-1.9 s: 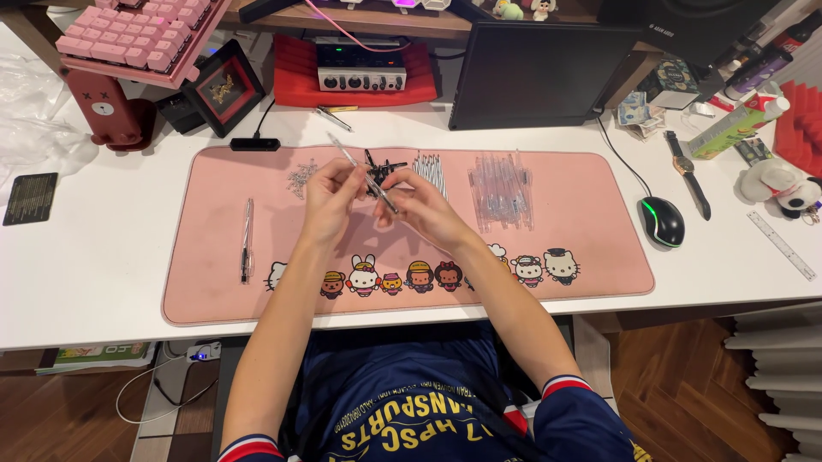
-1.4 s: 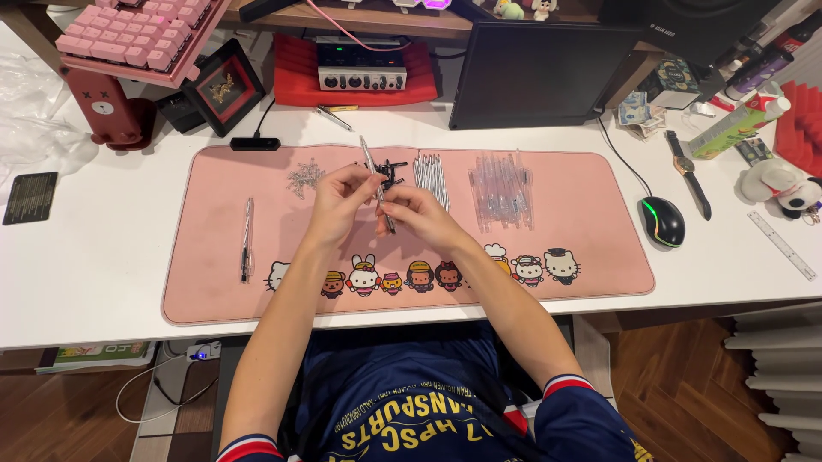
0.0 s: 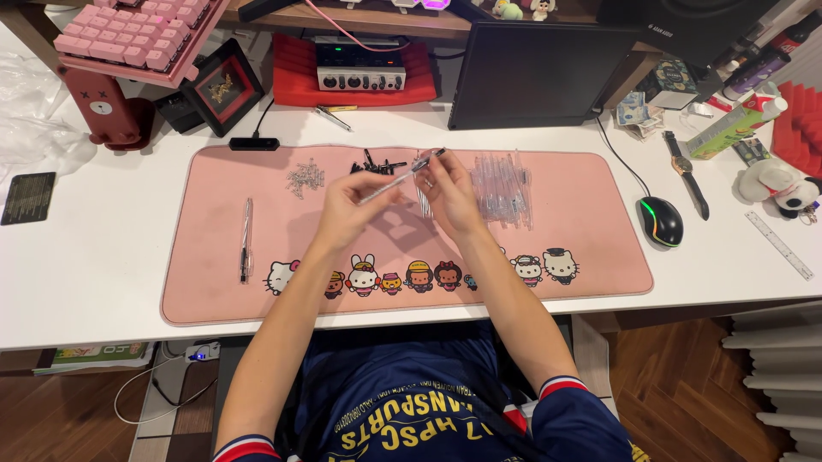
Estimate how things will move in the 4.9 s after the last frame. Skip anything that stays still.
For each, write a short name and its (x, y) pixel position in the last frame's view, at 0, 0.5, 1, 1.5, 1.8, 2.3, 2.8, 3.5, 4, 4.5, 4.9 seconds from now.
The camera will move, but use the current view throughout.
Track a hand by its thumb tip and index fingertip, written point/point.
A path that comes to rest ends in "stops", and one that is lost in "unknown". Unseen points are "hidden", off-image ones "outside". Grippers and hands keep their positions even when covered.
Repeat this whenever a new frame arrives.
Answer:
clear pen with black clicker: (401, 178) (429, 183) (418, 199) (403, 198) (405, 202) (406, 201) (402, 193) (373, 166) (303, 175) (219, 241) (238, 237)
left hand: (408, 197)/(406, 179) (404, 207)/(420, 204) (410, 208)/(427, 218) (408, 207)/(415, 215) (407, 205)/(415, 213) (409, 203)/(416, 211) (399, 196)/(409, 207) (380, 174)/(380, 172) (302, 175)/(305, 176) (217, 240)/(215, 249) (243, 237)/(235, 238)
right hand: (433, 158)/(427, 153) (439, 155)/(434, 137) (421, 166)/(415, 147) (409, 178)/(406, 143) (409, 177)/(403, 150) (407, 176)/(407, 143) (410, 170)/(406, 148) (411, 173)/(415, 173) (376, 215)/(374, 200) (382, 207)/(377, 204) (384, 202)/(375, 207)

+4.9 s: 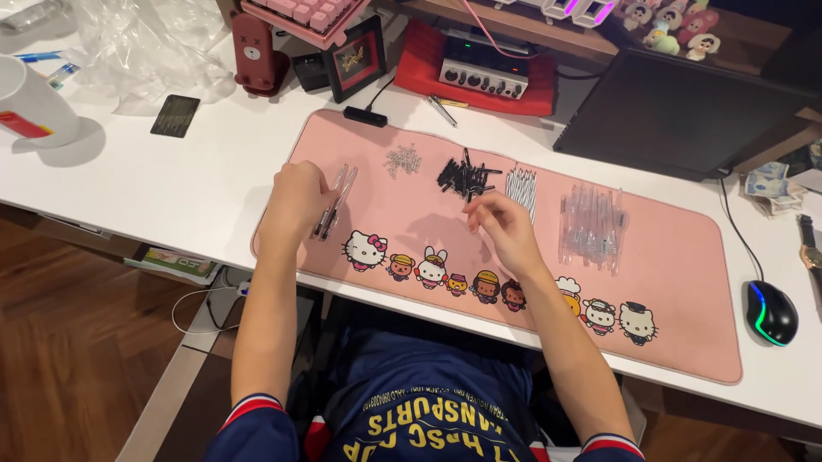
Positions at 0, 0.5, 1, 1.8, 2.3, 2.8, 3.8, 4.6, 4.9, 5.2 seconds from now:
clear pen with black clicker: (330, 199) (343, 200) (359, 202) stops
clear pen barrel: hidden hidden hidden hidden hidden (602, 209) (498, 185) (491, 187) (490, 186) (485, 185)
left hand: (332, 200)/(324, 199) (405, 185)/(386, 191) (495, 236)/(490, 234) (490, 225)/(493, 221) (491, 227)/(491, 224) (492, 224)/(491, 224) (476, 174)/(474, 170) (483, 187)/(483, 177) stops
right hand: (477, 206)/(464, 208) (589, 176)/(562, 183) (616, 177)/(613, 179) (586, 241)/(589, 225) (587, 246)/(587, 228) (603, 240)/(601, 220) (536, 200)/(528, 195) (537, 198)/(535, 197) (531, 201)/(532, 201) (521, 205)/(526, 204)

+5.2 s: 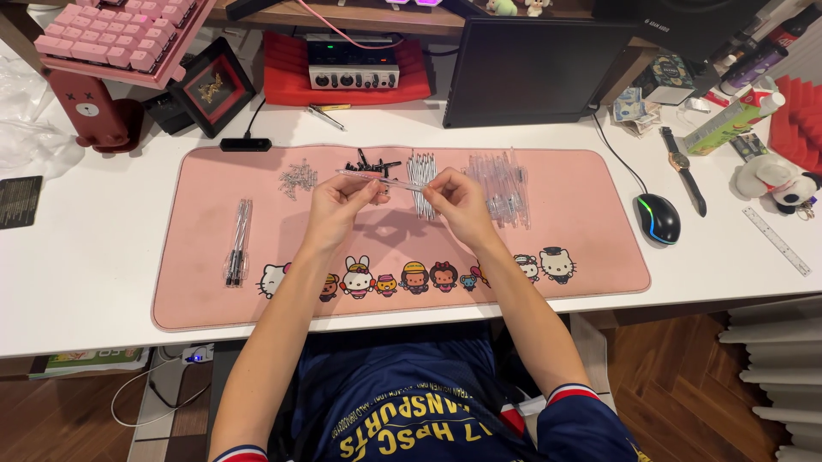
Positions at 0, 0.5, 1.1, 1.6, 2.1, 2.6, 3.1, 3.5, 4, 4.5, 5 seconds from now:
clear pen barrel: (383, 181) (382, 183) (289, 152) (229, 150) (231, 151) (239, 149) (247, 149) (321, 137) (352, 153) stops
small metal spring: hidden hidden hidden hidden hidden hidden hidden hidden (417, 155) (413, 158) (400, 161)
left hand: (377, 185)/(376, 174) (383, 188)/(383, 178) (281, 150)/(293, 148) (220, 153)/(234, 141) (220, 154)/(236, 140) (228, 153)/(245, 140) (235, 152)/(252, 140) (317, 136)/(319, 131) (343, 148)/(348, 147) (337, 149)/(341, 147) (339, 152)/(340, 148)
right hand: (423, 190)/(428, 187) (419, 195)/(424, 191) (407, 204)/(407, 194) (357, 168)/(356, 163) (301, 182)/(301, 172) (299, 181)/(306, 179) (303, 177)/(310, 171) (390, 158)/(390, 155) (417, 163)/(421, 164) (413, 169)/(417, 162) (409, 165)/(409, 158)

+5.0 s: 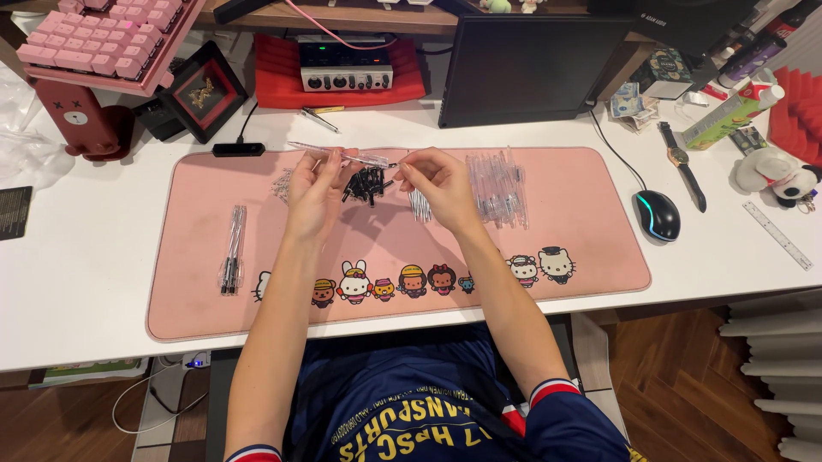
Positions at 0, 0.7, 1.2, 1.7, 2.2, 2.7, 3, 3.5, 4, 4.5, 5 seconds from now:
clear pen barrel: (339, 154) (355, 163) (359, 167) (342, 155) (370, 157) (372, 166) (364, 163) (315, 144) stops
left hand: (331, 156)/(332, 152) (352, 162)/(351, 162) (363, 166)/(361, 164) (340, 155)/(341, 158) (365, 166)/(366, 161) (378, 167)/(373, 158) (364, 167)/(363, 160) (307, 146)/(311, 148) stops
right hand: (402, 168)/(401, 161) (404, 165)/(411, 160) (408, 159)/(414, 156) (397, 170)/(393, 152) (400, 171)/(408, 131) (399, 166)/(404, 156) (393, 171)/(398, 153) (386, 198)/(383, 183) (440, 173)/(442, 159) (440, 184)/(438, 169) (445, 182)/(442, 169)

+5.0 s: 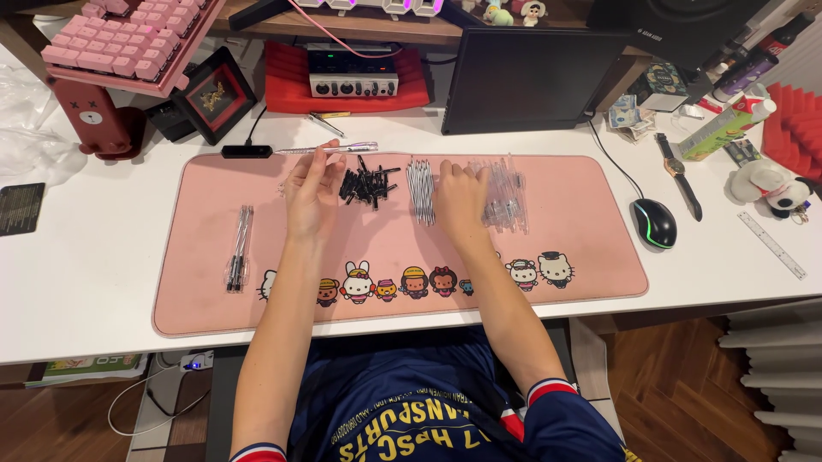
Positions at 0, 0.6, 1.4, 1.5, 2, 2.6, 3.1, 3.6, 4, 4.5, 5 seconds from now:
clear pen barrel: (326, 149) (324, 149) (326, 149) (327, 149) (327, 149) (338, 153) (340, 153) (340, 153) (341, 153) (356, 157) (378, 167)
white ink refill: hidden hidden hidden hidden hidden (435, 151) (448, 148) (445, 147) (433, 153) (416, 161) (390, 169)
left hand: (320, 151)/(325, 150) (318, 148)/(323, 150) (319, 149)/(326, 150) (320, 149)/(325, 152) (321, 151)/(326, 152) (335, 153)/(339, 155) (336, 154)/(339, 161) (336, 154)/(339, 156) (336, 155)/(339, 156) (349, 162)/(352, 158) (372, 170)/(372, 166)
right hand: (448, 187)/(445, 175) (446, 188)/(446, 183) (440, 192)/(441, 184) (438, 192)/(438, 182) (438, 188)/(436, 177) (449, 155)/(442, 151) (455, 148)/(442, 142) (460, 145)/(444, 142) (450, 148)/(436, 147) (431, 157)/(413, 155) (441, 153)/(406, 142)

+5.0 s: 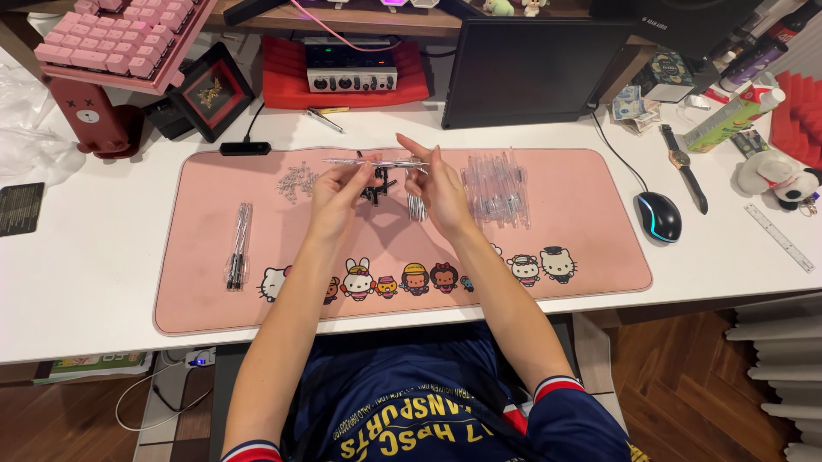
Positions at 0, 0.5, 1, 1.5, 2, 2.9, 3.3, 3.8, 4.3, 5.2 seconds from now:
clear pen barrel: (375, 163) (374, 162) (374, 164) (379, 166) (389, 172) (422, 169) (420, 172) (408, 186) (340, 143) (348, 147)
white ink refill: (388, 164) (386, 164) (379, 164) (383, 168) (392, 172) (421, 171) (420, 174) (407, 192) (341, 151) (349, 155)
left hand: (369, 166)/(369, 162) (370, 165)/(370, 163) (374, 168)/(373, 162) (375, 169)/(374, 164) (386, 175)/(386, 168) (409, 213)/(411, 196) (409, 217)/(413, 202) (409, 208)/(413, 201) (343, 156)/(352, 153) (350, 161)/(359, 160)
right hand: (439, 148)/(403, 137) (438, 149)/(403, 134) (434, 150)/(403, 131) (439, 150)/(401, 130) (446, 152)/(392, 163) (432, 153)/(419, 139) (426, 152)/(431, 133) (415, 162)/(418, 140) (391, 184)/(389, 173) (385, 195)/(383, 189)

